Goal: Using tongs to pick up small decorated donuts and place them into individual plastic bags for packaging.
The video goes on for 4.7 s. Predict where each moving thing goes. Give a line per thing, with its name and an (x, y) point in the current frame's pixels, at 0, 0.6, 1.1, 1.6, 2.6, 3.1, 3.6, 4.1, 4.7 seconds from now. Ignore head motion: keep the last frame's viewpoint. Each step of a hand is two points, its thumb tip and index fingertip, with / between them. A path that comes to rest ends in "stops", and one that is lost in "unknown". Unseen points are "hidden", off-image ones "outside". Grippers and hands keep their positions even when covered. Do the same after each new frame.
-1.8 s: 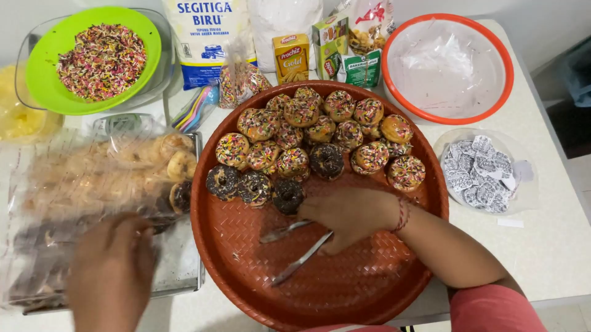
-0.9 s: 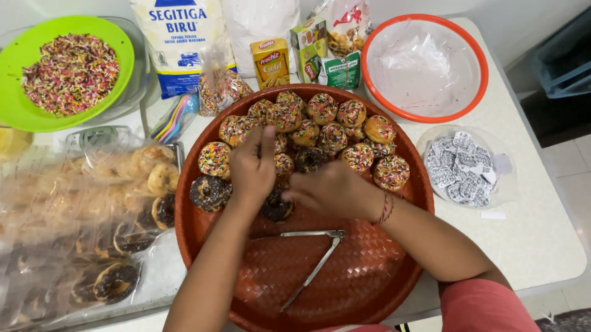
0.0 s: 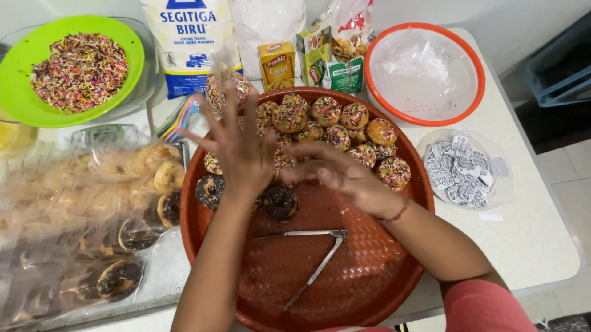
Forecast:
small clear plastic bag: hidden hidden (407, 81) (388, 69) (291, 121) (283, 124) (298, 131) (301, 127) (296, 137)
left hand: (278, 133)/(253, 88) (266, 118)/(245, 89) (267, 118)/(248, 93) (282, 125)/(251, 90) (272, 122)/(272, 127) (255, 119)/(272, 133) (283, 129)/(288, 126) (294, 138)/(298, 119) (295, 138)/(301, 125)
right hand: (322, 173)/(287, 152) (392, 94)/(398, 74) (398, 89)/(402, 91) (404, 53)/(390, 65) (307, 132)/(305, 132) (306, 129)/(303, 133) (310, 128)/(322, 124) (307, 132)/(306, 102) (301, 137)/(309, 132)

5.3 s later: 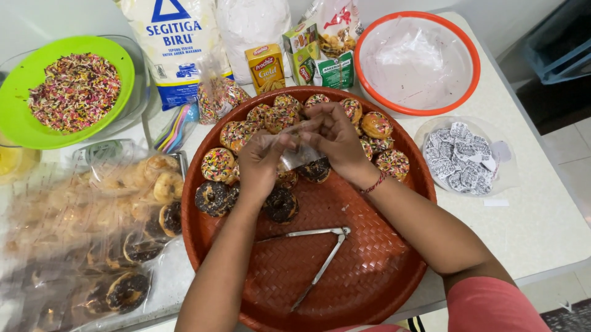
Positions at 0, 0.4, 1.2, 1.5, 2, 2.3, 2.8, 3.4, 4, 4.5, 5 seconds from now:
metal tongs: (325, 255) (325, 255) (325, 255) (325, 255) (325, 255) (322, 261) (321, 245) (319, 208) (303, 160) (305, 152) (305, 154)
chocolate-topped mini donut: (281, 204) (281, 204) (281, 204) (281, 204) (281, 204) (281, 204) (281, 204) (278, 199) (252, 141) (259, 127) (258, 130)
small clear plastic bag: (295, 148) (295, 133) (302, 144) (302, 145) (256, 142) (242, 137) (238, 137) (238, 137) (213, 129) (235, 128) (250, 132)
left hand: (284, 136)/(287, 145) (277, 135)/(287, 139) (246, 121)/(288, 122) (263, 139)/(266, 107) (225, 126)/(229, 126) (213, 121)/(221, 121) (206, 122)/(216, 121) (200, 124)/(213, 123) (176, 130)/(188, 127) (203, 125)/(206, 117) (223, 122)/(219, 102)
right hand: (304, 134)/(311, 110) (322, 122)/(319, 105) (300, 158)/(281, 149) (291, 163)/(278, 149) (299, 170)/(284, 162) (328, 275)/(301, 226) (329, 255)/(318, 226) (338, 217)/(330, 191) (313, 169)/(309, 134) (316, 163)/(314, 127) (315, 164)/(313, 129)

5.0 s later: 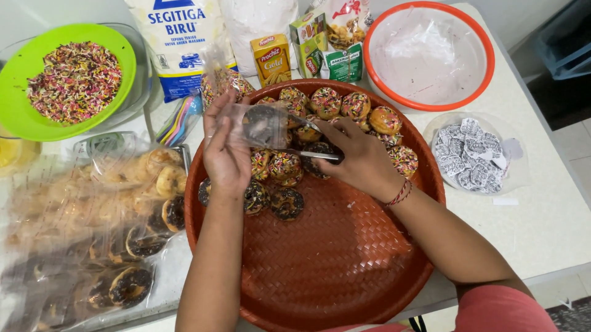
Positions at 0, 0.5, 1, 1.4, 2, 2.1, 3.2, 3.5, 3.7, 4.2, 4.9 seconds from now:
metal tongs: (309, 149) (312, 145) (314, 143) (313, 144) (314, 143) (311, 145) (313, 155) (328, 250) (340, 256) (349, 249) (349, 249)
chocolate-topped mini donut: (261, 124) (265, 119) (253, 115) (251, 116) (184, 158) (175, 211) (138, 282) (137, 284) (143, 280) stops
small clear plastic bag: (253, 126) (262, 118) (255, 115) (264, 118) (202, 150) (192, 211) (115, 277) (112, 279) stops
left hand: (225, 116)/(221, 95) (251, 121)/(222, 94) (244, 117)/(226, 99) (257, 121)/(242, 105) (206, 164)/(155, 161) (190, 224)/(143, 210) (140, 284)/(94, 252) (148, 277)/(106, 258) (238, 244)/(218, 230) (320, 167)/(315, 171) (315, 150)/(299, 127)
right hand: (318, 160)/(317, 124) (320, 157)/(320, 120) (321, 154)/(319, 127) (318, 154)/(315, 126) (317, 154)/(316, 122) (315, 155)/(313, 121) (320, 163)/(318, 119) (337, 259)/(316, 219) (344, 268)/(323, 219) (405, 93)/(407, 61) (395, 89)/(384, 99)

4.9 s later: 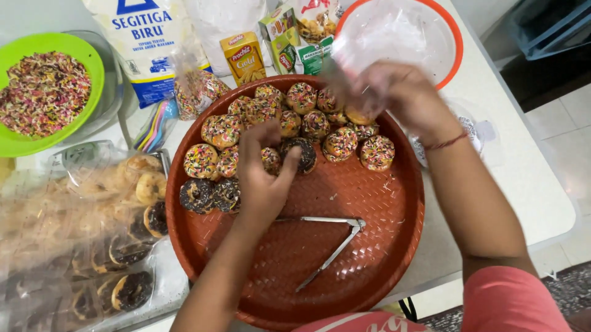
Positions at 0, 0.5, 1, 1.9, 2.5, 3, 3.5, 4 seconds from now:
metal tongs: (336, 243) (336, 243) (336, 243) (336, 243) (336, 243) (325, 250) (324, 234) (330, 208)
small clear plastic bag: (351, 81) (284, 136) (286, 136) (287, 125) (247, 144) (192, 135) stops
left hand: (295, 147)/(278, 125) (269, 129)/(266, 123) (270, 128)/(271, 132) (266, 125)/(257, 99) (232, 129)/(227, 120) (173, 127)/(164, 129) (169, 128)/(162, 131) (172, 129)/(168, 131)
right hand: (371, 81)/(361, 92) (299, 134)/(297, 135) (303, 132)/(307, 124) (303, 152)/(280, 114) (276, 195)/(262, 173) (333, 267)/(308, 206) (340, 241)/(329, 208) (343, 216)/(338, 180)

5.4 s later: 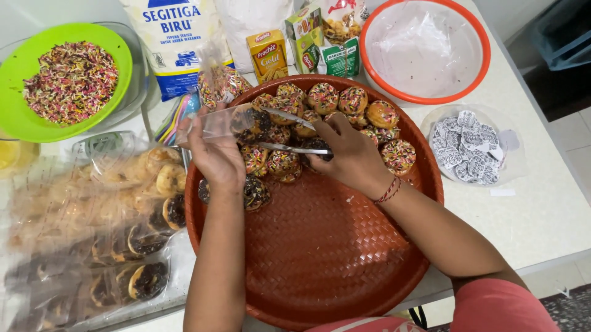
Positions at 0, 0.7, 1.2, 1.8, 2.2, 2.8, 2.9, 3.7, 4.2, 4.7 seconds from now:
metal tongs: (297, 145) (302, 146) (300, 145) (301, 144) (300, 144) (304, 145) (303, 146) (312, 246) (320, 252) (329, 244)
chocolate-topped mini donut: (251, 124) (250, 122) (250, 119) (234, 119) (236, 117) (237, 114) (235, 111) (148, 283) (156, 285) (155, 286)
small clear plastic bag: (218, 124) (241, 119) (245, 115) (231, 118) (240, 117) (251, 117) (252, 116) (138, 285) stops
left hand: (193, 117)/(187, 116) (215, 117)/(208, 97) (223, 117)/(219, 91) (225, 116)/(208, 102) (233, 115)/(217, 103) (248, 116)/(225, 104) (243, 114)/(219, 103) (149, 303)/(132, 271) (161, 285)/(148, 269) (161, 284)/(133, 255)
right hand: (312, 158)/(313, 126) (310, 157)/(312, 124) (309, 157)/(313, 124) (311, 155)/(311, 127) (309, 156)/(310, 128) (308, 156)/(310, 126) (306, 156)/(310, 123) (323, 241)/(299, 215) (319, 255)/(298, 218) (305, 224)/(303, 215)

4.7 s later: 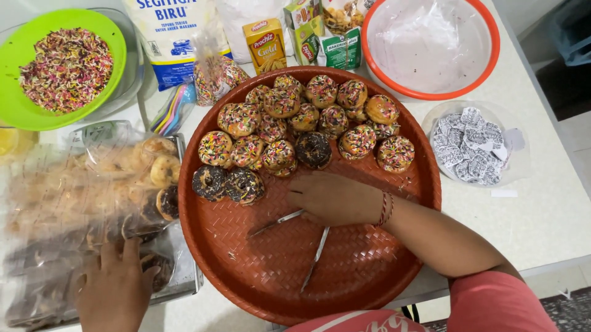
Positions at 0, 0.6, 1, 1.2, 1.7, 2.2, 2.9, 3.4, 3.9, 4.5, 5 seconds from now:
small clear plastic bag: hidden hidden hidden hidden hidden hidden hidden hidden hidden (421, 51) (311, 133)
left hand: (160, 270)/(133, 241) (224, 211)/(223, 209) (405, 203)/(405, 151) (365, 188)/(364, 127) (242, 138)/(255, 91) (216, 124)/(270, 89) (174, 121)/(245, 74) (185, 120)/(242, 78) (213, 113)/(234, 96) (236, 107)/(240, 95) (302, 119)/(304, 109)
right hand: (303, 217)/(302, 207) (300, 161)/(308, 162) (326, 139)/(273, 154) (321, 157)/(276, 164) (320, 129)/(306, 123) (317, 123)/(294, 126) (298, 180)/(278, 177) (293, 167)/(280, 134) (414, 54)/(404, 49) (420, 48)/(424, 51) (304, 129)/(299, 143)

